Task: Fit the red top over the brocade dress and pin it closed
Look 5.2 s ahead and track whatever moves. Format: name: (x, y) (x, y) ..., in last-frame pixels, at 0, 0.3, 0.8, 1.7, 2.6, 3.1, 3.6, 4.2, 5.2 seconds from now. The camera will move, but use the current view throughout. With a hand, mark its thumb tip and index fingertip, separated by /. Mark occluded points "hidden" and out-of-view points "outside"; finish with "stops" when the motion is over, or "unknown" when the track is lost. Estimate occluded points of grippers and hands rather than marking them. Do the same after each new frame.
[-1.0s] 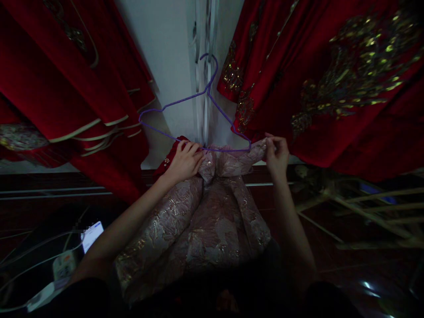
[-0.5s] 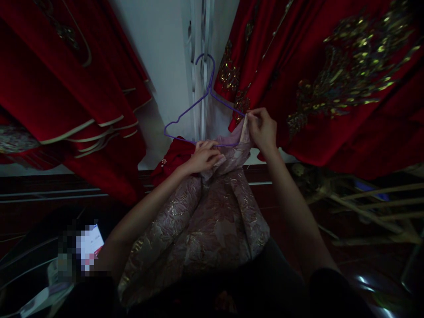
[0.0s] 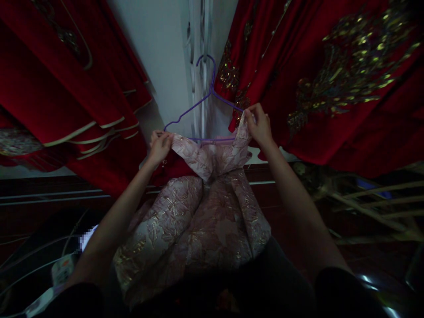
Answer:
pink brocade dress: (202, 216) (200, 217) (199, 217) (200, 215) (202, 218) (199, 226) stops
red top with flower clasps: (174, 166) (174, 166) (174, 166) (172, 165) (178, 146) (174, 147) (184, 133) (208, 126) (204, 134)
left hand: (174, 136)/(173, 138) (157, 138)/(159, 139) (158, 135)/(161, 136) (173, 165)/(172, 161) (195, 100)/(191, 101) (189, 103)/(186, 107) (189, 114)/(186, 116) (193, 120)/(190, 121) (203, 148)/(201, 139)
right hand: (248, 111)/(244, 111) (249, 110)/(245, 110) (248, 109)/(246, 110) (247, 111)/(243, 113) (246, 112)/(243, 116) (203, 128)/(211, 133) (209, 123)/(216, 117) (274, 109)/(273, 107) (204, 146)/(210, 141)

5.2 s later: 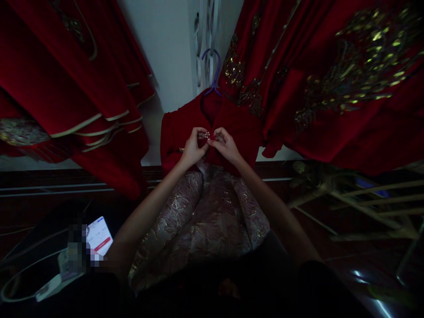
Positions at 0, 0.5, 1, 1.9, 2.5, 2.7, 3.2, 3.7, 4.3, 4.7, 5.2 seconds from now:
red top with flower clasps: (211, 128) (210, 130) (211, 129) (209, 129) (209, 131) (209, 131) (209, 136) stops
left hand: (208, 143)/(206, 134) (207, 144)/(203, 138) (210, 141)/(210, 139) (210, 139)/(213, 136) (214, 134)/(217, 138) (207, 136)/(217, 138) (210, 155)/(210, 152) (209, 162)/(208, 162) (194, 153)/(188, 147) stops
right hand: (209, 141)/(215, 136) (212, 139)/(215, 134) (214, 137)/(212, 132) (211, 156)/(213, 135) (231, 148)/(230, 144) (228, 151)/(227, 139) (219, 155)/(213, 146) (205, 168)/(210, 159) (201, 154)/(199, 150) (196, 149)/(193, 146) (195, 147)/(192, 143)

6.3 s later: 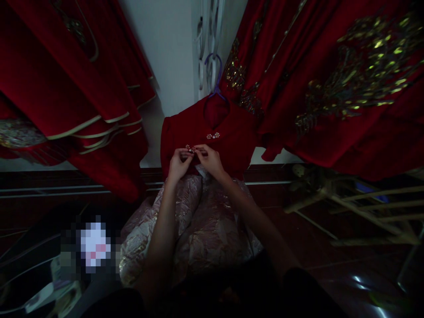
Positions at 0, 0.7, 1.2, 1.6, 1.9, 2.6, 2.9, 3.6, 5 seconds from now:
left hand: (193, 156)/(188, 151) (200, 168)/(199, 161) (202, 176)/(196, 167) (203, 171)/(201, 167) (203, 171)/(202, 169) (203, 170)/(203, 168) (204, 170)/(203, 168) (205, 170)/(204, 168) (208, 172)/(202, 170)
right hand: (198, 152)/(194, 149) (211, 174)/(211, 170) (216, 171)/(220, 161) (215, 170)/(216, 166) (212, 171)/(212, 167) (212, 167)/(213, 165) (207, 168)/(207, 166) (209, 169)/(209, 165) (209, 172)/(210, 169)

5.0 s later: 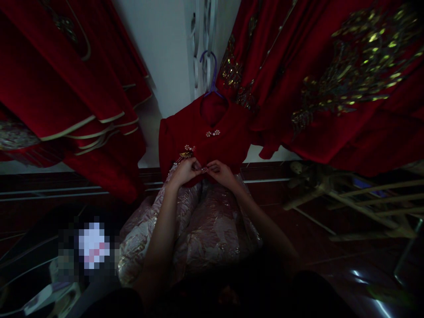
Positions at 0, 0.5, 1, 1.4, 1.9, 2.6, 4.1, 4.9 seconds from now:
red top with flower clasps: (207, 141) (206, 142) (207, 143) (206, 143) (206, 143) (205, 143) (215, 146) (210, 115)
left hand: (205, 171)/(199, 169) (206, 170)/(200, 169) (189, 149)/(194, 149) (190, 152)/(193, 150) (191, 152)/(193, 150) (185, 152)/(179, 151) (216, 135)/(218, 135) (190, 126)/(184, 123)
right hand: (207, 170)/(207, 167) (206, 170)/(207, 167) (210, 179)/(207, 176) (209, 180)/(205, 176) (208, 180)/(205, 177) (207, 181)/(204, 178) (218, 176)/(213, 173) (241, 114)/(241, 116)

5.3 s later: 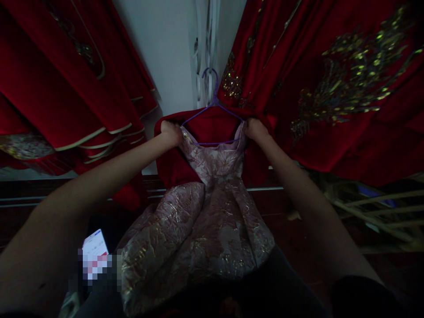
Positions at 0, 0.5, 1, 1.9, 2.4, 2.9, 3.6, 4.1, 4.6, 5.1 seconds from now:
red top with flower clasps: (212, 125) (176, 173) stops
left hand: (182, 140)/(179, 129) (178, 133)/(173, 134) (164, 143)/(159, 144) (219, 156)/(218, 154) (215, 165)/(215, 161) (214, 165)/(214, 161) (232, 161)/(230, 165) (168, 140)/(170, 146) (160, 143)/(162, 144) (160, 142)/(160, 144)
right hand: (247, 128)/(244, 125) (253, 127)/(252, 128) (264, 132)/(263, 134) (267, 153)/(266, 149) (276, 150)/(274, 146) (279, 149)/(274, 146) (252, 122)/(249, 119) (246, 122)/(246, 123) stops

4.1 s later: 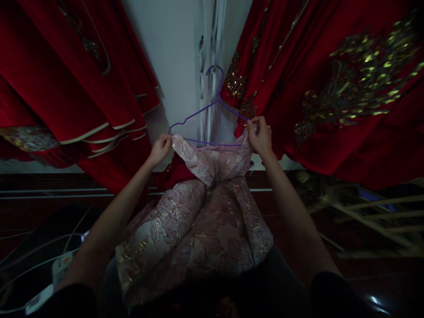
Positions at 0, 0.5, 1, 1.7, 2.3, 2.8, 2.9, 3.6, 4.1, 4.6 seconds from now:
red top with flower clasps: (176, 173) (176, 173) (176, 173) (176, 173) (177, 170) (175, 151) (180, 149) (178, 147) (195, 136) (209, 132)
left hand: (170, 137)/(173, 143) (162, 140)/(165, 141) (162, 139)/(163, 141) (168, 128)/(169, 130) (179, 167)/(178, 164) (178, 112)/(175, 117) (192, 105)/(188, 108) (201, 110)/(197, 113) (202, 119)/(200, 118) (201, 120)/(201, 119)

